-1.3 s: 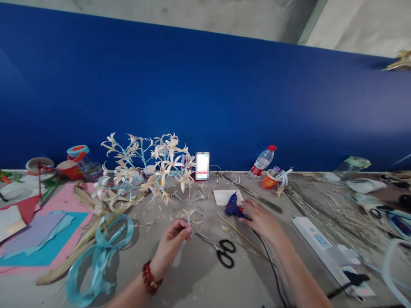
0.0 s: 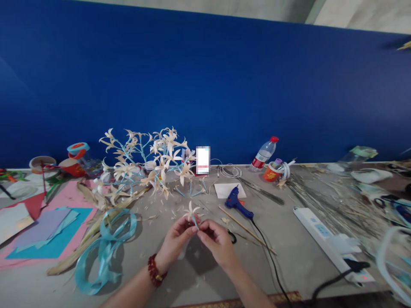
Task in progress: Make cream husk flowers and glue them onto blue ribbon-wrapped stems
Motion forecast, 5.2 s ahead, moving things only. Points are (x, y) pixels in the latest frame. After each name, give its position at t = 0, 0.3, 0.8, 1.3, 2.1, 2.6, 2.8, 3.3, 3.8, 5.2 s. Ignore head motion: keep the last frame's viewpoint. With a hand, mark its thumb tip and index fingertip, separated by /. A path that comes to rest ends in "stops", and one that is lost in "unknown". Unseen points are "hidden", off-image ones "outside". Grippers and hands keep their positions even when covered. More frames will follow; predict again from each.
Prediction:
cream husk flower with short blue stem: (192, 214) (184, 201) (177, 192) hidden hidden hidden hidden hidden hidden hidden
left hand: (197, 227)/(198, 224) (188, 213)/(187, 215) (183, 202)/(184, 203) (185, 200)/(186, 201) (201, 191)/(199, 186) (201, 189)/(200, 185) (198, 189)/(199, 189) (203, 189)/(202, 186) (182, 211)/(183, 215) (165, 238)/(167, 237)
right hand: (197, 230)/(199, 235) (198, 234)/(198, 237) (196, 241)/(197, 247) (196, 240)/(197, 247) (198, 239)/(199, 246) (199, 238)/(199, 244) (197, 239)/(198, 245) (198, 238)/(199, 244) (200, 237)/(202, 246) (254, 199)/(255, 197)

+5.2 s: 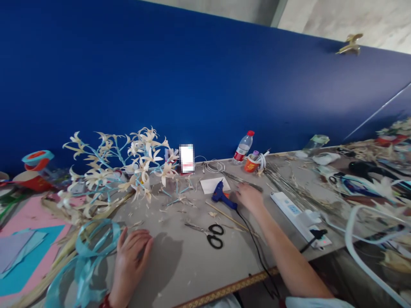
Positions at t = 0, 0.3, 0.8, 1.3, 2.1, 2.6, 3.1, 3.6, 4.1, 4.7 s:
thin metal wire: hidden hidden hidden hidden hidden hidden hidden (254, 185) (191, 253) (174, 224)
left hand: (152, 242)/(154, 241) (154, 244)/(156, 243) (155, 245)/(158, 243) (155, 244)/(157, 244) (154, 245)/(156, 249) (154, 246)/(156, 249) (154, 246)/(156, 250) (155, 247)/(158, 251) (159, 238)/(163, 228) (171, 220)/(173, 220)
right hand: (236, 190)/(237, 188) (234, 187)/(236, 183) (274, 198)/(268, 199) (261, 174)/(261, 164) (240, 185)/(240, 181) (240, 186)/(240, 182) (237, 183)/(237, 179) (261, 188)/(257, 189) (190, 263)/(191, 263) (175, 222)/(176, 229)

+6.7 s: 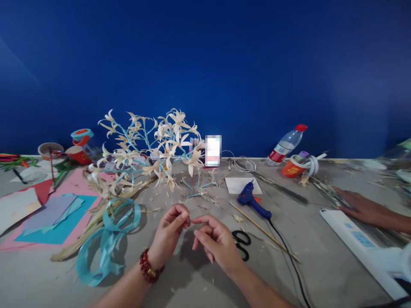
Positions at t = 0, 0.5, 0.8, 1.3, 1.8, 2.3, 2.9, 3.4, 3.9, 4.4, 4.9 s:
thin metal wire: (191, 222) (191, 224) (190, 224) (188, 221) (192, 221) (188, 231) (196, 222) (198, 220) (195, 224) (194, 225) (198, 224)
left hand: (187, 213)/(185, 218) (185, 210)/(185, 214) (185, 209)/(185, 211) (183, 209)/(180, 211) (188, 211)/(189, 212) (191, 215)/(194, 217) (192, 222)/(194, 224) (191, 212)/(191, 216) (192, 215)/(195, 214) (188, 215)/(190, 229) (195, 222)/(199, 223)
right hand: (196, 229)/(192, 223) (195, 229)/(192, 230) (196, 227)/(193, 228) (196, 224)/(192, 225) (197, 223)/(193, 224) (204, 217)/(202, 222) (199, 222)/(196, 223) (205, 215)/(207, 219) (197, 224)/(198, 229) (199, 221)/(199, 225) (199, 223)/(201, 228)

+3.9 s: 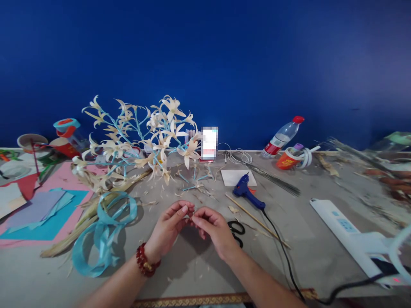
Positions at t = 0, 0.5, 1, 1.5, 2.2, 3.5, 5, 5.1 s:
thin metal wire: (191, 216) (191, 217) (194, 217) (192, 221) (214, 231) (209, 230) (187, 219) (188, 218)
left hand: (188, 208)/(191, 207) (184, 208)/(186, 222) (191, 215)/(195, 216) (190, 218)/(194, 222) (209, 234)/(220, 234) unknown
right hand: (193, 217)/(194, 222) (196, 214)/(195, 217) (195, 216)/(197, 221) (193, 219)/(197, 224) (198, 224)/(203, 225) (216, 201)/(215, 205) (190, 221)/(192, 227) (190, 221)/(193, 227)

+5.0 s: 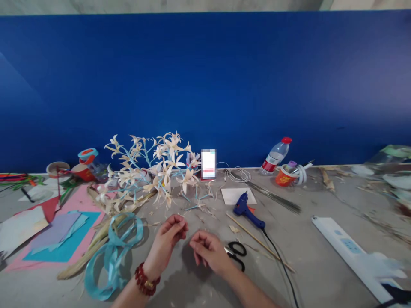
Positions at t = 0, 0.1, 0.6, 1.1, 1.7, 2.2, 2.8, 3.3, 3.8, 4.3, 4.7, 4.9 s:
thin metal wire: (187, 240) (188, 238) (189, 238) (187, 240) (178, 222) (175, 222) (181, 230) (188, 238) stops
small cream husk flower with blue stem: hidden hidden hidden hidden hidden hidden (196, 230) (199, 221) (200, 216) (197, 217) stops
left hand: (185, 223)/(185, 225) (185, 223)/(186, 226) (187, 224)/(188, 226) (187, 227)/(188, 228) (177, 220)/(180, 221) (176, 220)/(177, 223) (183, 226)/(182, 230) (187, 229)/(191, 237) (191, 235)/(199, 249) (193, 233)/(193, 234) (193, 232)/(194, 237) (191, 230)/(192, 237)
right hand: (190, 242)/(193, 248) (190, 242)/(194, 248) (189, 240)/(194, 246) (187, 240)/(193, 248) (198, 215)/(194, 213) (196, 216)/(194, 216) (197, 217)/(194, 223) (193, 230)/(196, 231) (196, 223)/(198, 225) (195, 224)/(200, 225) (195, 225)/(199, 226) (197, 224)/(197, 227)

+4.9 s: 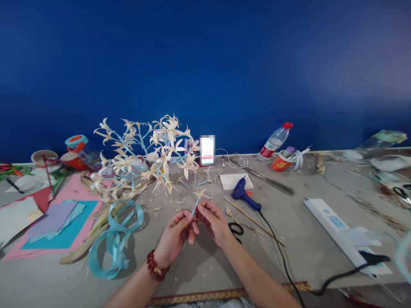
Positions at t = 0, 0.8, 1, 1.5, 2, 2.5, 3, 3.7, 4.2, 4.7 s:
small cream husk flower with blue stem: (197, 200) (195, 203) (197, 202) (202, 202) (206, 202) (201, 200) (199, 202) (198, 202) (196, 201) (195, 201)
right hand: (199, 208)/(198, 211) (195, 215)/(195, 214) (195, 215)/(197, 216) (198, 211)/(199, 213) (202, 209)/(202, 212) (198, 210)/(200, 213) (197, 211)/(199, 214) (197, 211)/(198, 216) (195, 216)/(196, 216) (197, 212)/(196, 211)

